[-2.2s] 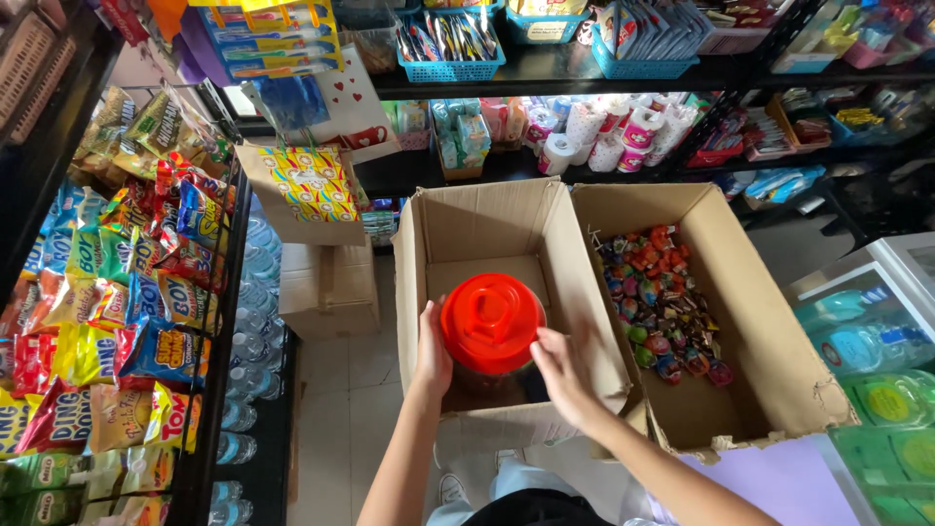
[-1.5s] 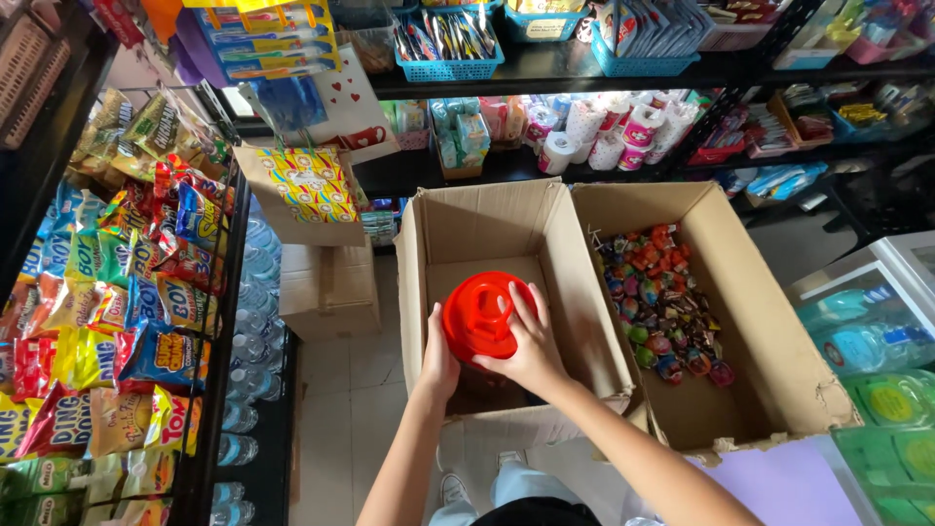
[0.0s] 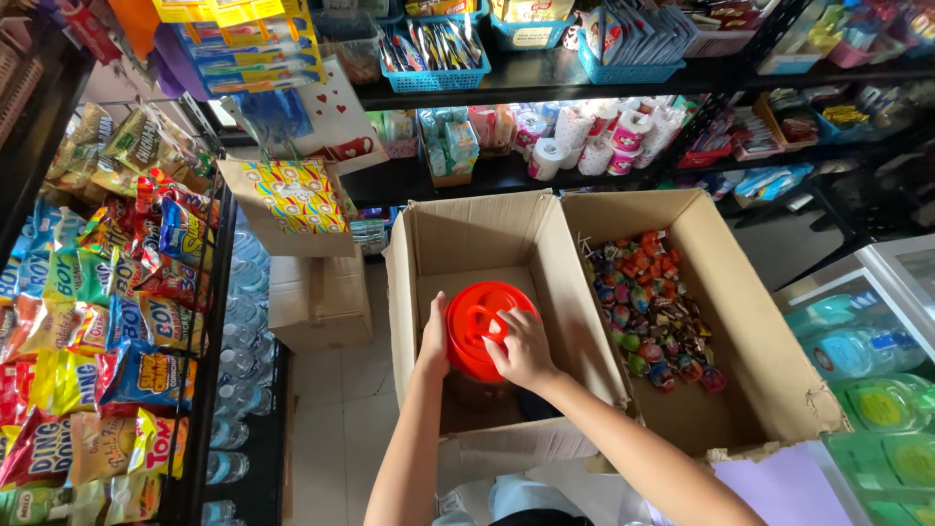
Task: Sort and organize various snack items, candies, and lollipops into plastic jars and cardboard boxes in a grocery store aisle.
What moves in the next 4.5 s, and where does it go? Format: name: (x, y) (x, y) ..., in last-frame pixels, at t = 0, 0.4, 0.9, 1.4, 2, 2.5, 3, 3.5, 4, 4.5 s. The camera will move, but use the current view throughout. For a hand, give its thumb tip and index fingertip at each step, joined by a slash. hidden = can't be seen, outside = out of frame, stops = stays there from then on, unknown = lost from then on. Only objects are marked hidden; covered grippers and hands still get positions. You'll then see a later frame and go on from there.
clear candy jar with red lid: (489, 348) (488, 351) (486, 343) (598, 307) outside outside outside outside outside outside
left hand: (436, 296)/(453, 295) (430, 296)/(443, 294) (421, 298)/(438, 283) (444, 302)/(506, 305) (670, 322)/(724, 319) (828, 238)/(864, 230) (836, 143)/(857, 137) (858, 168)/(871, 176) (874, 250)/(857, 248) outside
right hand: (487, 340)/(496, 334) (483, 339)/(491, 333) (498, 300)/(504, 299) (701, 217)/(713, 215) outside outside outside outside outside outside

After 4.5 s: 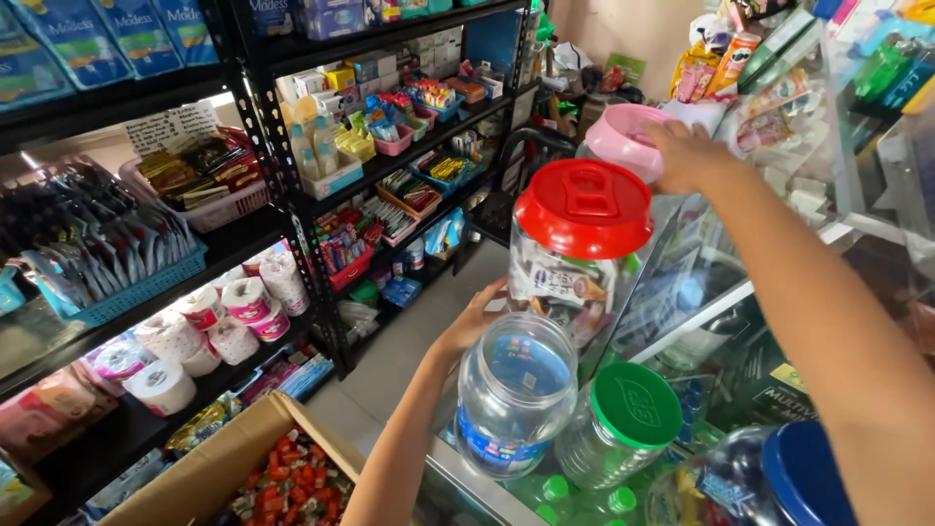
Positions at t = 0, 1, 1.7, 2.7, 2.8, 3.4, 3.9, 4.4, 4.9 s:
clear candy jar with red lid: (576, 263) (596, 280) (596, 280) hidden hidden hidden hidden hidden hidden
empty clear plastic jar: (621, 164) (614, 173) (593, 167) (88, 313) outside outside outside outside outside
pink jar lid: (631, 140) (632, 148) (644, 111) outside outside outside outside outside outside
left hand: (517, 318)/(507, 274) (489, 265)/(486, 246) (514, 224)/(528, 230) outside outside outside outside outside outside
right hand: (646, 199)/(644, 127) (644, 194)/(647, 147) (648, 183)/(664, 112) unknown

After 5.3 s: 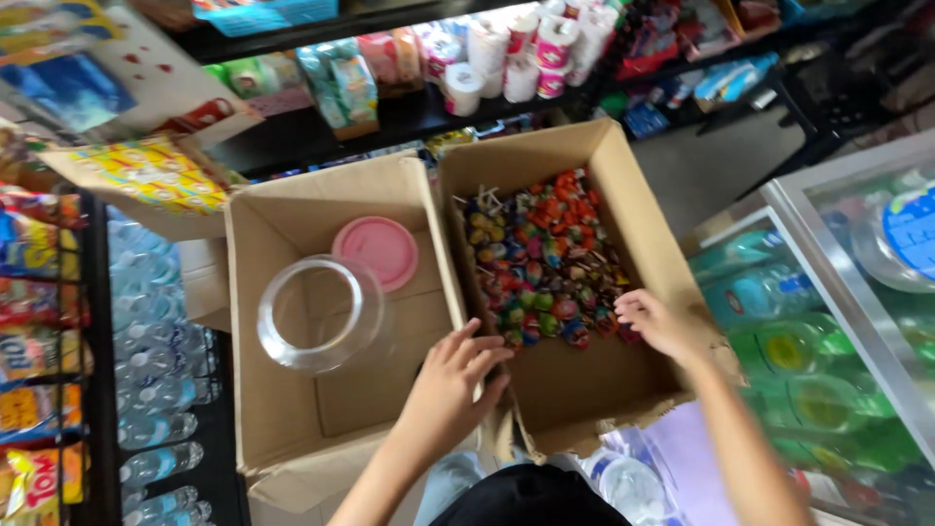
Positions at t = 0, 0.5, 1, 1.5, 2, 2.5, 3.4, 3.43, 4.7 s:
left hand: (497, 380)/(502, 351) (550, 354)/(538, 323) (561, 374)/(556, 355) (543, 345)/(543, 329) (558, 395)/(550, 391) (518, 333)/(508, 316) (550, 375)/(540, 378) (562, 391)/(543, 377) (502, 316)/(492, 299)
right hand: (620, 310)/(617, 307) (618, 346)/(607, 321) (594, 351)/(582, 325) (578, 353)/(562, 320) (554, 313)/(542, 287) (537, 318)/(516, 296) (525, 334)/(511, 296) (523, 334)/(509, 297) (510, 283)/(493, 248)

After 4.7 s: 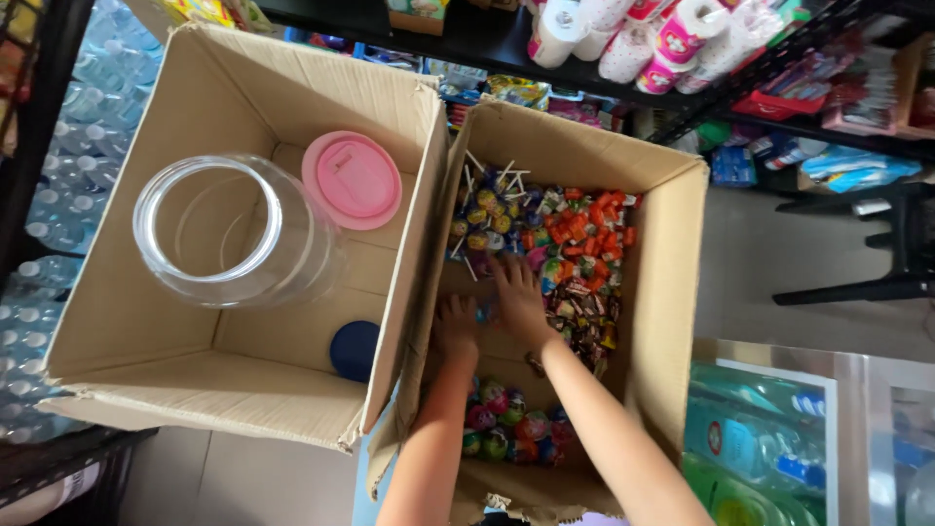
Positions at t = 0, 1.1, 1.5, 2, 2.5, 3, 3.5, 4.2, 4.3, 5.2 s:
left hand: (470, 319)/(470, 296) (504, 435)/(491, 412) (468, 333)/(463, 314) (482, 383)/(471, 352) (498, 398)/(493, 379) (546, 326)/(540, 311) (527, 315)/(521, 316) (536, 337)/(527, 327) (528, 312)/(526, 290) (494, 285)/(514, 266)
right hand: (492, 299)/(492, 253) (464, 356)/(468, 333) (485, 388)/(476, 376) (488, 385)/(488, 353) (525, 389)/(529, 378) (535, 352)/(546, 329) (575, 431)/(567, 421) (546, 315)/(557, 278) (543, 311)/(548, 273) (549, 431)/(541, 402)

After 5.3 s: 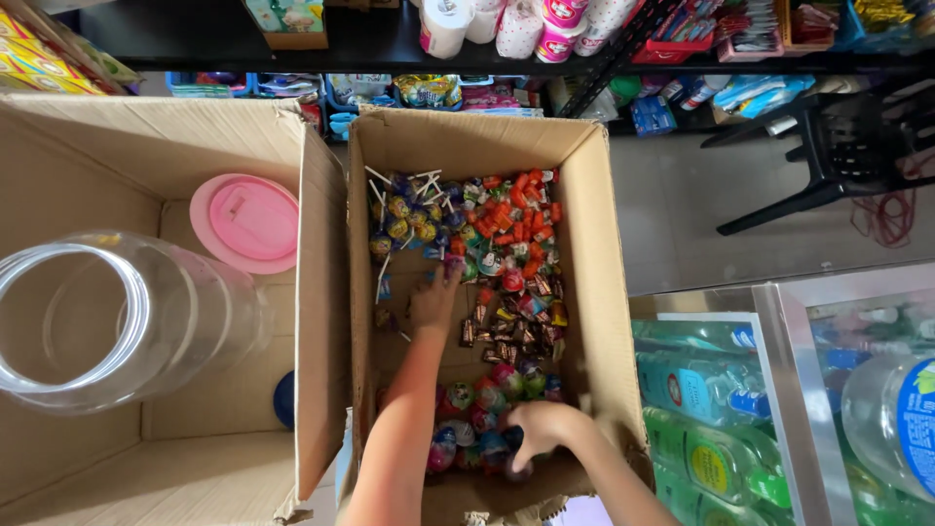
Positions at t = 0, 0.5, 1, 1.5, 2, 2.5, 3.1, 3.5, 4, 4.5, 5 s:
orange and green egg candy: hidden hidden hidden hidden hidden hidden hidden (482, 236) (539, 305) (529, 289) (530, 269)
left hand: (440, 290)/(455, 264) (447, 295)/(458, 275) (460, 372)/(461, 363) (487, 356)/(485, 324) (500, 282)/(518, 262) (501, 301)/(497, 265) (472, 312)/(459, 276) (482, 313)/(477, 274) (476, 297)/(458, 276) (486, 294)/(476, 270) (488, 285)/(461, 254)
right hand: (520, 461)/(517, 424) (519, 353)/(518, 324) (525, 320)/(543, 279) (519, 319)/(542, 274) (523, 329)/(539, 280) (516, 391)/(525, 362) (475, 266)/(460, 229) (487, 249)/(495, 222) (527, 310)/(550, 285) (524, 295)/(538, 258) (523, 277)/(543, 250)

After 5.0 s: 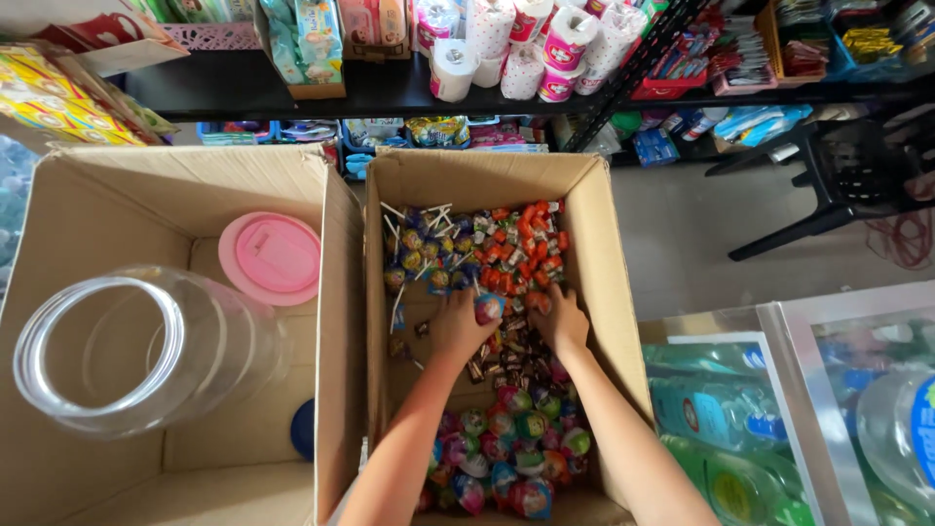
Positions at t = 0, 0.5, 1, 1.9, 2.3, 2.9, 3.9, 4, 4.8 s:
pink and white egg candy: hidden hidden hidden hidden hidden (509, 397) (507, 369) (516, 368) (537, 411)
red and green egg candy: hidden hidden hidden hidden hidden hidden (476, 384) (482, 384) (497, 415)
blue and pink egg candy: (488, 308) (461, 496) hidden hidden hidden hidden hidden hidden hidden
orange and green egg candy: (539, 304) (502, 477) hidden hidden hidden hidden hidden hidden hidden
left hand: (498, 321)/(471, 291) (466, 457)/(461, 435) (495, 443)/(486, 414) (454, 349)/(445, 323) (472, 375)/(474, 334) (495, 350)/(479, 320) (478, 408)/(465, 367) (487, 410)/(468, 366) (380, 428)/(344, 389)
right hand: (532, 312)/(550, 284) (500, 490)/(492, 455) (553, 371)/(552, 353) (539, 420)/(547, 395) (520, 393)/(530, 380) (523, 391)/(522, 379) (517, 377)/(512, 366) (525, 372)/(515, 363) (552, 408)/(515, 397)

